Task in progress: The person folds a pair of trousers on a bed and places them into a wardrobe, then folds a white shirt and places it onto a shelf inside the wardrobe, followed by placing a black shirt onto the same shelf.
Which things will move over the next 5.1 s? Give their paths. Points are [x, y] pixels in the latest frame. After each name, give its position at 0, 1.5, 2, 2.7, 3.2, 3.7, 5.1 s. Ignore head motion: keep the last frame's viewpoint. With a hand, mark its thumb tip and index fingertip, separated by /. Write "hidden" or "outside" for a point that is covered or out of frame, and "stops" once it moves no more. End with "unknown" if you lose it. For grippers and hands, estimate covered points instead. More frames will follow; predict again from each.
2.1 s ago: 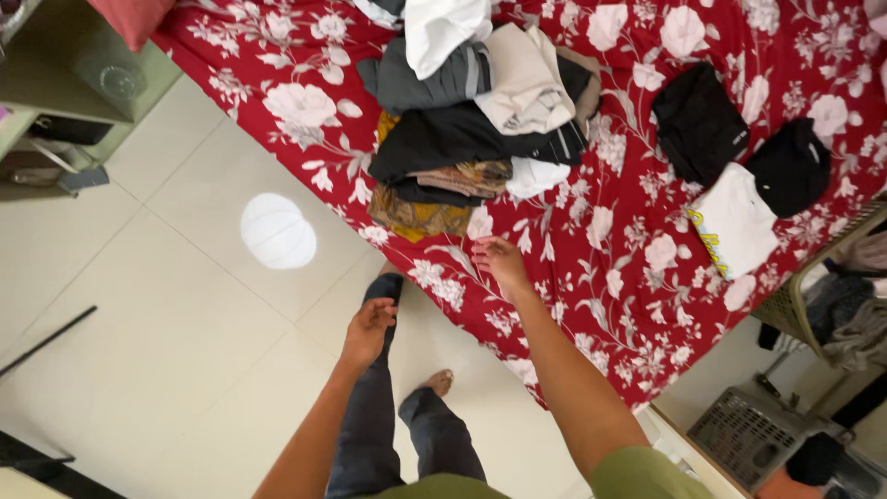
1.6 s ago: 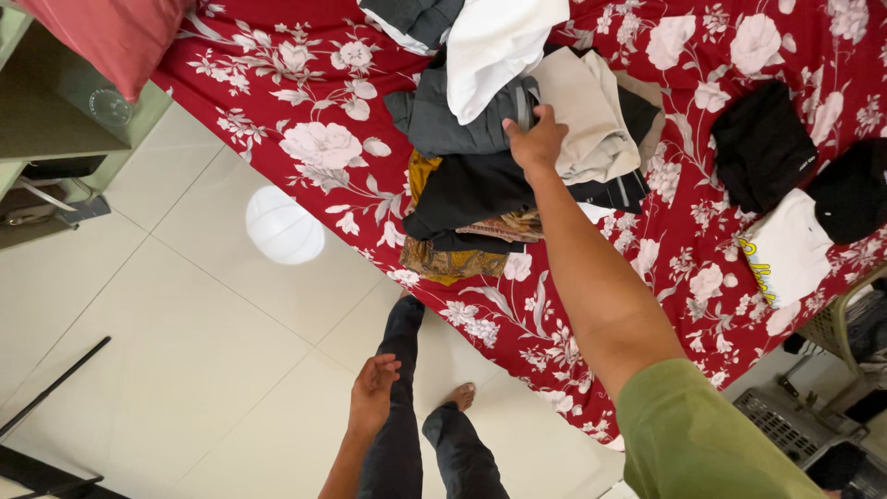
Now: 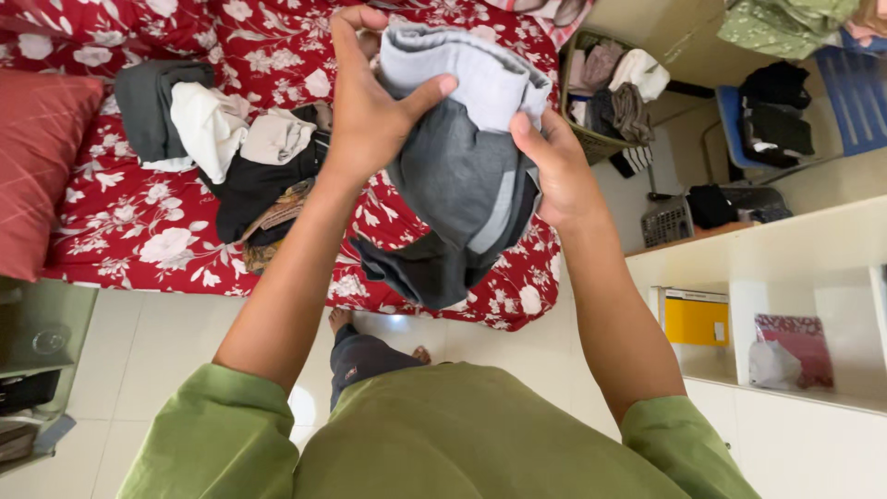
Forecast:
grey trousers with light waistband: [455, 180] [601, 183] [684, 169] [446, 205] [442, 228] [436, 239] [443, 226]
right hand: [511, 128]/[502, 97] [776, 170]/[778, 172] unknown

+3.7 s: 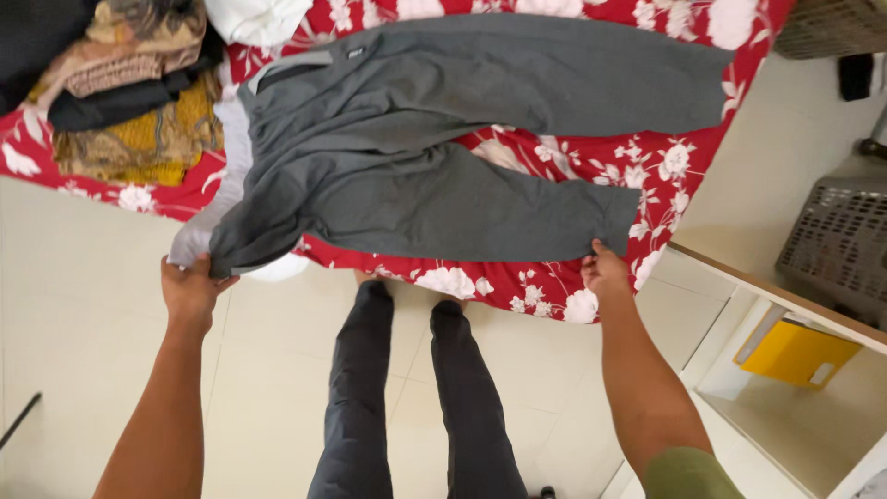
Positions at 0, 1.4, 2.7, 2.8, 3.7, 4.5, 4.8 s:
grey trousers with light waistband: [437, 146] [452, 129] [455, 171] [455, 169] [455, 180] [446, 210] [449, 204]
left hand: [204, 254]/[193, 250] [179, 216]/[191, 218] [418, 240]/[414, 226] [428, 217]/[426, 206] [285, 147]/[270, 105] [275, 275]/[284, 288] [286, 254]/[323, 252]
right hand: [597, 236]/[596, 244] [694, 185]/[691, 186] [685, 126]/[686, 133] [687, 124]/[686, 133] [688, 96]/[697, 73] [637, 282]/[659, 291] [662, 275]/[654, 276]

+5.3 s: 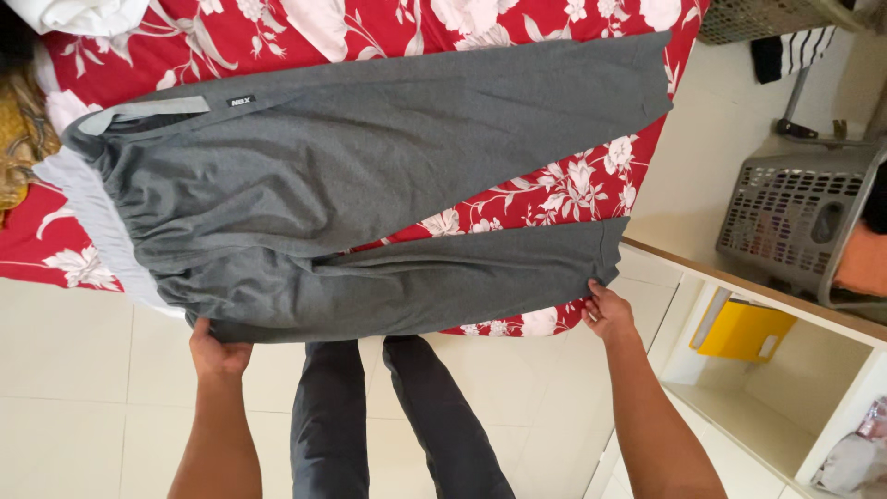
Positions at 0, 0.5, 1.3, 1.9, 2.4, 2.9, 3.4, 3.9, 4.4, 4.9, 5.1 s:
grey trousers with light waistband: [381, 215] [361, 193] [357, 114] [357, 96] [340, 87] [333, 113] [342, 137] [365, 145] [378, 134] [375, 125] [386, 95]
left hand: [205, 308]/[218, 291] [80, 335]/[105, 307] [17, 106]/[61, 94] [168, 78]/[144, 24] [210, 90]/[195, 72] [269, 188]/[257, 176] [272, 240]/[269, 190] [249, 275]/[229, 211] [359, 281]/[358, 227] [339, 297]/[339, 248] [204, 215]/[252, 175]
right hand: [590, 281]/[593, 289] [665, 221]/[694, 205] [612, 59]/[624, 26] [595, 84]/[601, 92] [574, 82]/[585, 65] [321, 222]/[332, 189] [301, 258]/[325, 271] [433, 221]/[440, 216] [645, 98]/[645, 93] [648, 93]/[640, 65] [612, 91]/[612, 67]

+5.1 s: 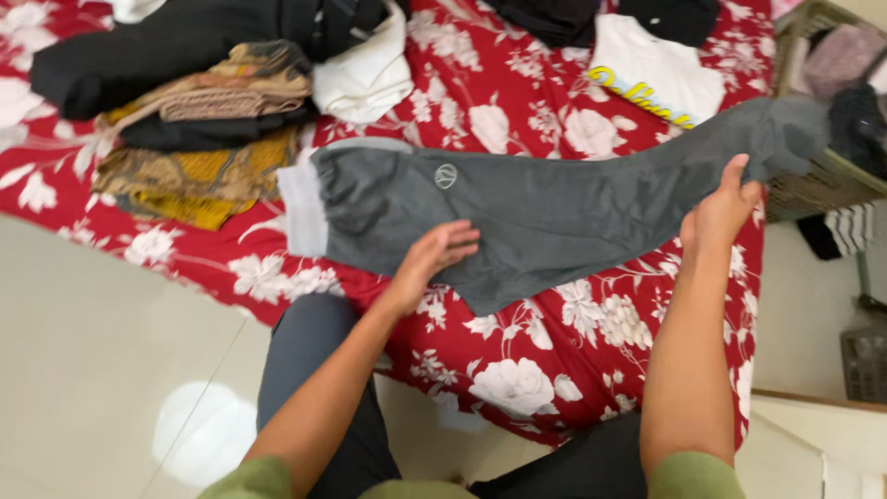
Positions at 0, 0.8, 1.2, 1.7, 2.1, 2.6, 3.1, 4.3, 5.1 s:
grey trousers with light waistband: [534, 215] [422, 225] [428, 228] [466, 237] [434, 240] [435, 241] [437, 237] [436, 242] [373, 235]
left hand: [443, 232]/[469, 222] [320, 215]/[313, 202] [307, 228]/[265, 212] [358, 227]/[310, 193] [478, 206]/[461, 203] [485, 169]/[471, 148] [501, 159]/[476, 157] [443, 259]/[429, 221] [355, 233]/[355, 223]
right hand: [742, 160]/[732, 153] [484, 247]/[499, 215] [526, 266]/[566, 254] [566, 247]/[573, 217] [461, 299]/[459, 248] [474, 317]/[474, 270] [484, 302]/[496, 275] [489, 267]/[504, 241] [354, 245]/[347, 211]

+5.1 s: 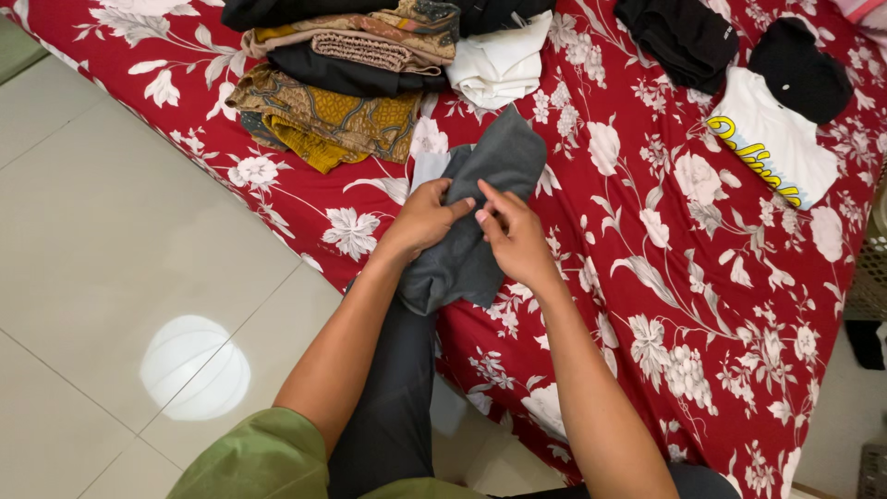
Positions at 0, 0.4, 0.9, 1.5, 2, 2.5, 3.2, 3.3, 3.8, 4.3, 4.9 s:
grey trousers with light waistband: [474, 208] [455, 223] [458, 211] [465, 223] [527, 282] [644, 229] [791, 0] outside outside stops
left hand: [473, 201]/[468, 191] [432, 208]/[426, 196] [445, 227]/[436, 184] [437, 218]/[413, 179] [478, 251]/[500, 253] [575, 210]/[577, 199] [727, 50]/[700, 35] [750, 6]/outside [649, 42]/[641, 56] [634, 46]/[626, 64] [631, 38]/[623, 68]
right hand: [475, 212]/[475, 177] [438, 191]/[441, 151] [414, 203]/[411, 155] [470, 235]/[491, 221] [552, 266]/[541, 224] [679, 231]/[649, 183] [745, 104]/[735, 107] [778, 61]/[775, 63] [693, 36]/outside [666, 80]/[684, 10] [673, 57]/[684, 17]

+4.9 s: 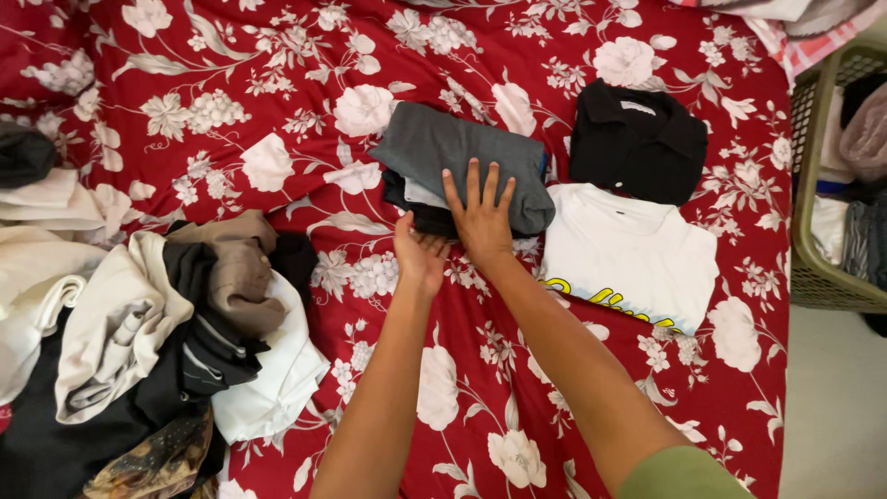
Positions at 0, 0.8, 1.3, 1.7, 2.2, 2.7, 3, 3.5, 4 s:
grey trousers with light waistband: [462, 164] [455, 166] [406, 267] outside hidden hidden hidden hidden hidden
folded black clothes: [431, 216] [413, 203] [392, 353] hidden hidden hidden hidden hidden hidden
left hand: [406, 212]/[428, 216] [406, 206]/[428, 194] [394, 266]/[411, 248] [303, 473]/[344, 423] unknown
right hand: [464, 212]/[448, 172] [463, 225]/[461, 159] [452, 306]/[410, 275] outside unknown

